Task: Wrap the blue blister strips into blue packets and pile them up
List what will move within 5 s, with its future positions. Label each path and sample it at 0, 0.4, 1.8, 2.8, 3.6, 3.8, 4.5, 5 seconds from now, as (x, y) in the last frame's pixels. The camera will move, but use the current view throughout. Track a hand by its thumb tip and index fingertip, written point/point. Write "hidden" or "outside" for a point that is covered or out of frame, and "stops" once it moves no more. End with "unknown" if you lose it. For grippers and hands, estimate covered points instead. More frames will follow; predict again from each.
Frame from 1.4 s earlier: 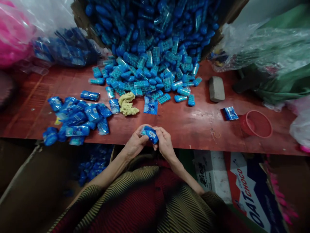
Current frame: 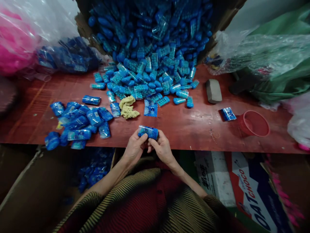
blue wrapped packet: (148, 133) (147, 133) (147, 137) (58, 119) (32, 123) stops
left hand: (149, 134)/(148, 133) (147, 133)/(146, 133) (148, 136)/(144, 134) (79, 124)/(61, 115) (128, 108)/(126, 103) (130, 111)/(133, 107) (151, 115)/(149, 115) (151, 114)/(148, 115)
right hand: (148, 140)/(149, 133) (147, 138)/(149, 137) (147, 143)/(147, 133) (153, 113)/(153, 109) (126, 111)/(124, 110) (134, 119)/(130, 115) (153, 113)/(151, 111) (152, 115)/(150, 114)

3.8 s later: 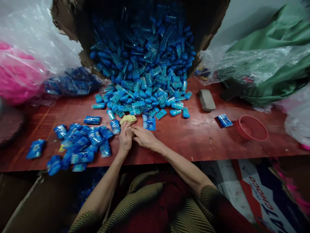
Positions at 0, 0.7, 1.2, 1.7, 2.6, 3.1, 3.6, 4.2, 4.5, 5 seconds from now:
blue printed wrapper sleeve: (149, 123) (148, 125) (148, 129) (149, 131) (151, 132) (152, 136) (153, 137) (149, 138) (147, 137) (146, 135)
blue blister strip: (161, 114) (161, 114) (161, 114) (161, 114) (161, 114) (161, 114) (161, 114) (161, 114) (161, 115) (162, 131)
left hand: (130, 128)/(133, 123) (150, 130)/(149, 130) (150, 129)/(147, 130) (150, 130)/(148, 131) (150, 133)/(148, 134) (151, 134)/(147, 139) (150, 134)/(148, 138) (142, 135)/(144, 138) (142, 135)/(144, 138) (140, 133)/(142, 138)
right hand: (134, 135)/(130, 131) (152, 127)/(150, 126) (151, 130)/(149, 128) (151, 129)/(151, 133) (152, 130)/(153, 134) (152, 131)/(151, 134) (153, 131)/(152, 134) (160, 124)/(157, 120) (165, 116)/(162, 115) (162, 133)/(162, 129)

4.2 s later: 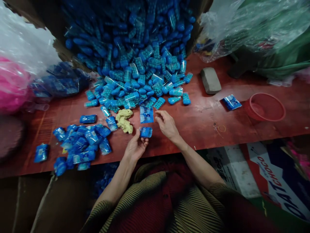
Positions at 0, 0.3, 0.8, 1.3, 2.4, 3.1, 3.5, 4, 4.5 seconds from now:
blue blister strip: (159, 103) (159, 105) (160, 122) (156, 130) (156, 132) (149, 137) (148, 137) (151, 141) (152, 139)
left hand: (139, 130)/(141, 133) (139, 130)/(141, 133) (137, 128)/(139, 133) (136, 130)/(139, 131) (134, 127)/(135, 130) (141, 130)/(143, 127) (145, 135)/(146, 124) (150, 137)/(151, 131) (151, 138)/(152, 127)
right hand: (157, 116)/(153, 112) (162, 106)/(159, 105) (159, 126)/(159, 121) (156, 133)/(155, 127) (155, 136)/(156, 129) (152, 141)/(147, 131) (152, 148)/(153, 122) (155, 153)/(149, 124) (158, 148)/(151, 124)

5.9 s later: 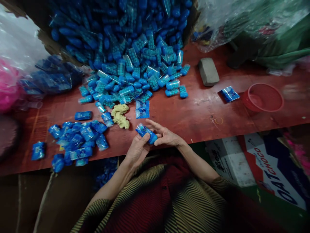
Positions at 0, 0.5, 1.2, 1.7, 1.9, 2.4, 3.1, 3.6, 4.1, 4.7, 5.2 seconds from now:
blue printed wrapper sleeve: (145, 133) (142, 129) (145, 132) (144, 133) (144, 132) (143, 131) (143, 130) (97, 130) (132, 131) (136, 133) (140, 138)
blue blister strip: (148, 135) (144, 131) (146, 133) (146, 134) (146, 132) (145, 132) (145, 131) (99, 130) (133, 131) (136, 133) (140, 138)
left hand: (152, 133)/(155, 130) (148, 128)/(148, 128) (149, 133)/(151, 129) (149, 133)/(151, 128) (150, 131)/(151, 128) (150, 133)/(151, 129) (149, 131)/(153, 130) (94, 128)/(105, 127) (132, 131)/(131, 129) (134, 133)/(131, 130) (137, 132)/(137, 133)
right hand: (154, 146)/(144, 120) (149, 136)/(150, 124) (150, 142)/(147, 120) (150, 145)/(145, 120) (150, 141)/(147, 118) (149, 141)/(145, 118) (149, 141)/(144, 122) (144, 125)/(141, 121) (135, 135)/(134, 126) (141, 136)/(140, 125) (141, 132)/(145, 135)

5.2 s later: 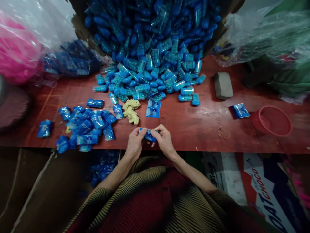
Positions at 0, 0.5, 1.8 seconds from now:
left hand: (148, 129)/(147, 131) (150, 136)/(146, 125) (149, 138)/(146, 130)

